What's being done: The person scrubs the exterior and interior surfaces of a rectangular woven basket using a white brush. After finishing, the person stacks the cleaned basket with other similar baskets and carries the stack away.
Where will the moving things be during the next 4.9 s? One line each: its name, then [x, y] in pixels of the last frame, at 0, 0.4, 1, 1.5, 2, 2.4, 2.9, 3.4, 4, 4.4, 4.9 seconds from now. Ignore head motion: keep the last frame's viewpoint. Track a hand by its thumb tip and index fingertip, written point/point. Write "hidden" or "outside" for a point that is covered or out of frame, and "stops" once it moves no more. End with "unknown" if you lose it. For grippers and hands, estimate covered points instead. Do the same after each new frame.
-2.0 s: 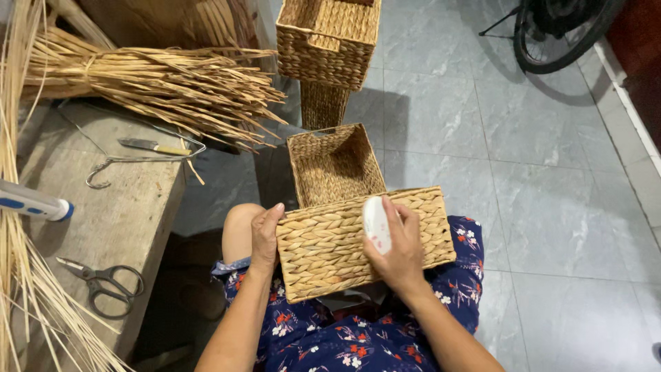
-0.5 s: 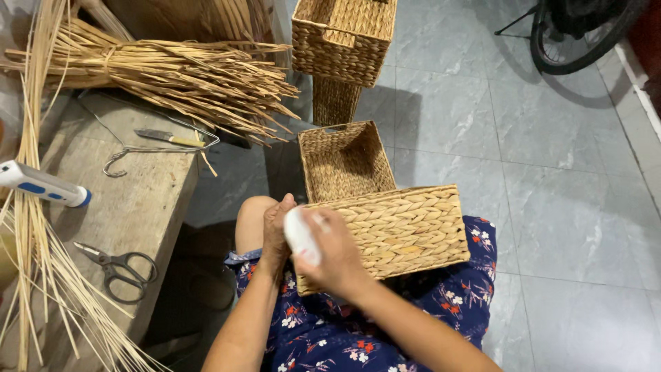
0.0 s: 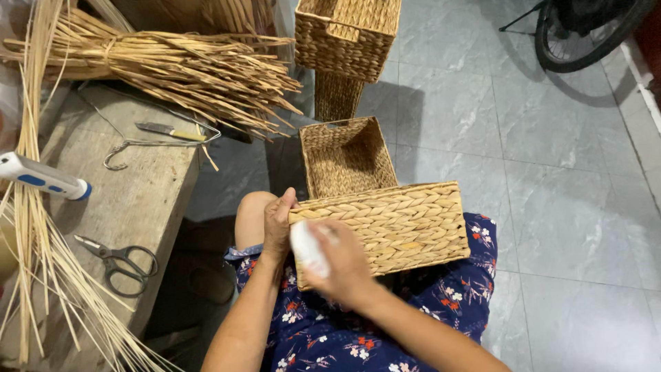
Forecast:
white scrub brush: [309, 249] [309, 273] [385, 249] [399, 245] [425, 228] [411, 238] [345, 246] [298, 272] [322, 263] [466, 225] [465, 235]
left hand: [290, 194]/[296, 212] [291, 191]/[298, 211] [290, 192]/[296, 213] [289, 192]/[295, 213] [290, 194]/[296, 215] [290, 193]/[296, 213] [291, 192]/[296, 214] [293, 192]/[299, 211] [291, 191]/[297, 211] [305, 191]/[308, 207] [450, 189]/[429, 196]
right hand: [313, 265]/[318, 222] [312, 291]/[321, 244] [385, 259]/[408, 222] [397, 254]/[419, 216] [414, 242]/[439, 208] [403, 249]/[427, 212] [347, 261]/[361, 220] [305, 292]/[309, 245] [327, 282]/[329, 238] [462, 228]/[483, 199] [476, 232]/[478, 204]

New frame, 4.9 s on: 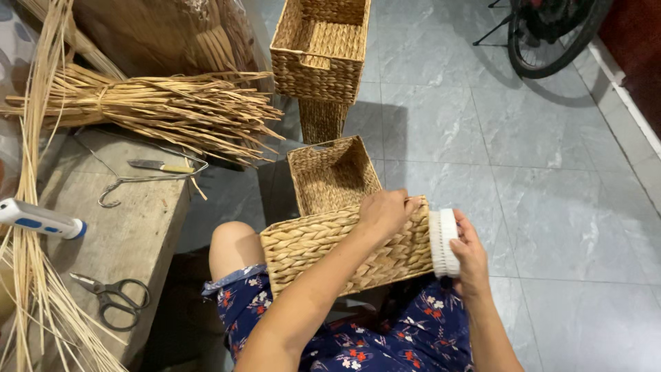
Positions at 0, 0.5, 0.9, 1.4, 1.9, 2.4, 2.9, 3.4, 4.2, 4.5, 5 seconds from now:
rectangular woven basket: [348, 251] [380, 233] [367, 251] [364, 244] [362, 245] [354, 250] [357, 250] [359, 247] [351, 248] [356, 244] [358, 247]
white scrub brush: [445, 243] [517, 227] [448, 264] [301, 275] [306, 278] [374, 242] [361, 251] [337, 275] [385, 248] [301, 282] [335, 264]
left hand: [423, 199]/[406, 207] [348, 186]/[353, 194] [296, 208]/[308, 221] [291, 216]/[293, 235] [291, 214]/[295, 232] [300, 218]/[300, 233] [297, 215]/[300, 230] [298, 210]/[300, 227] stops
right hand: [453, 239]/[455, 210] [536, 234]/[521, 198] [461, 268]/[467, 225] [306, 294]/[312, 247] [313, 294]/[317, 254] [378, 252]/[394, 211] [362, 266]/[376, 224] [338, 292]/[350, 244] [370, 263]/[387, 218] [308, 296]/[312, 250] [333, 277]/[344, 235]

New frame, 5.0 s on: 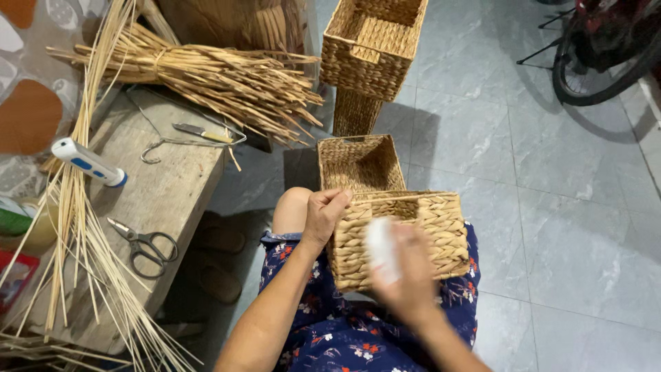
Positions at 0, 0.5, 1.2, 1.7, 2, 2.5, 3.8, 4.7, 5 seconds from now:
rectangular woven basket: [399, 239] [396, 241] [398, 240] [400, 240] [397, 239] [400, 240] [391, 240] [370, 242] [403, 248]
white scrub brush: [382, 249] [445, 237] [400, 245] [411, 226] [454, 215] [375, 234] [437, 243] [493, 252] [539, 241]
left hand: [348, 194]/[346, 212] [348, 196]/[341, 216] [348, 198]/[342, 216] [346, 198]/[342, 215] [346, 196]/[343, 213] [335, 186]/[346, 208] [338, 186]/[343, 207] [398, 186]/[391, 198] [326, 175]/[334, 196]
right hand: [376, 262]/[396, 222] [424, 249]/[454, 213] [403, 255]/[426, 217] [408, 236]/[433, 198] [437, 226]/[474, 193] [363, 248]/[384, 203] [427, 259]/[453, 222] [504, 253]/[509, 224] [557, 243]/[554, 215]

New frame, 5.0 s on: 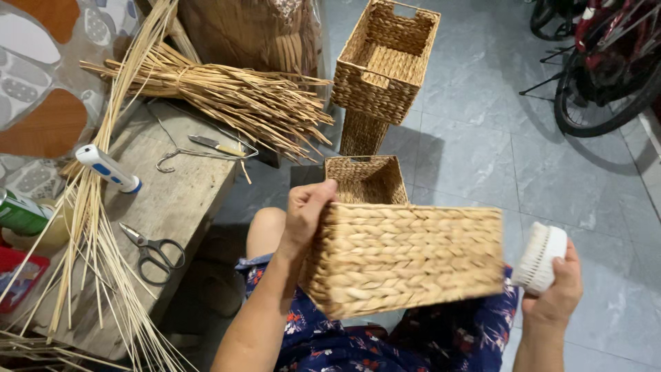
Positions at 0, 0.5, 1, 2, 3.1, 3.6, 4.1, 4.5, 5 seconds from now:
white scrub brush: [540, 258] [504, 268] [321, 257] [479, 237] [384, 237] [347, 259] [450, 259] [351, 264] [400, 256]
left hand: [329, 185]/[336, 206] [318, 209]/[328, 224] [327, 202]/[331, 219] [323, 203]/[326, 219] [326, 203]/[329, 218] stops
right hand: [558, 261]/[556, 232] [522, 265]/[516, 241] [323, 274]/[332, 235] [458, 236]/[489, 213] [377, 250]/[396, 217] [346, 274]/[363, 236] [434, 265]/[464, 239] [347, 280]/[360, 242] [393, 268]/[418, 237]

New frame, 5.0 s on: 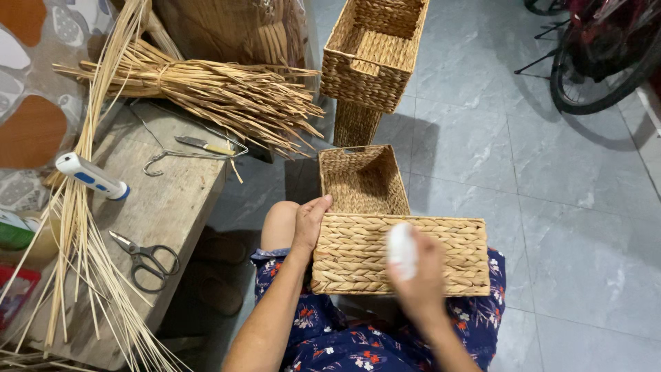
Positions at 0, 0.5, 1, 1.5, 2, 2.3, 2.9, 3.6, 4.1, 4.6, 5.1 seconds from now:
white scrub brush: [402, 250] [468, 229] [477, 231] [358, 236] [400, 247] [392, 255] [328, 269] [330, 257] [485, 238] [385, 261] [344, 274]
right hand: [396, 263]/[420, 229] [450, 237]/[483, 211] [459, 231]/[491, 206] [355, 249]/[373, 212] [390, 258]/[415, 226] [386, 269]/[403, 233] [333, 283]/[345, 241] [331, 273]/[345, 231] [465, 244]/[499, 219] [380, 278]/[393, 240] [347, 285]/[360, 245]

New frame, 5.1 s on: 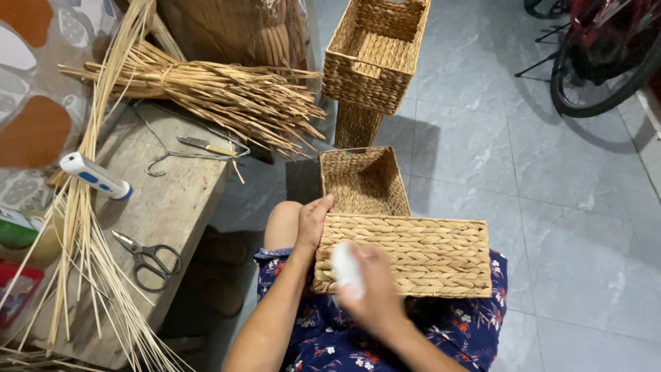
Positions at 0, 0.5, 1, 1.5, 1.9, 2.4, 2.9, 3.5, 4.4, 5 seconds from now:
rectangular woven basket: [402, 255] [395, 254] [380, 251] [428, 236] [407, 247] [401, 247] [410, 246] [412, 246] [407, 227] [400, 236]
white scrub brush: [347, 271] [482, 260] [476, 266] [545, 265] [486, 253] [496, 236] [412, 241] [415, 238] [542, 233] [517, 199]
left hand: [329, 197]/[333, 213] [333, 196]/[336, 209] [474, 217]/[453, 223] [405, 185]/[396, 203] [361, 204]/[354, 222] [355, 203]/[348, 221] [353, 200]/[345, 219] [351, 202]/[344, 221] [304, 214]/[330, 209] [321, 193]/[324, 188]
right hand: [349, 282]/[363, 242] [469, 262]/[497, 235] [484, 267]/[497, 238] [565, 269]/[567, 238] [473, 263]/[501, 229] [476, 241]/[506, 206] [405, 259]/[422, 213] [407, 258]/[424, 214] [562, 227]/[550, 212] [527, 197]/[540, 180]

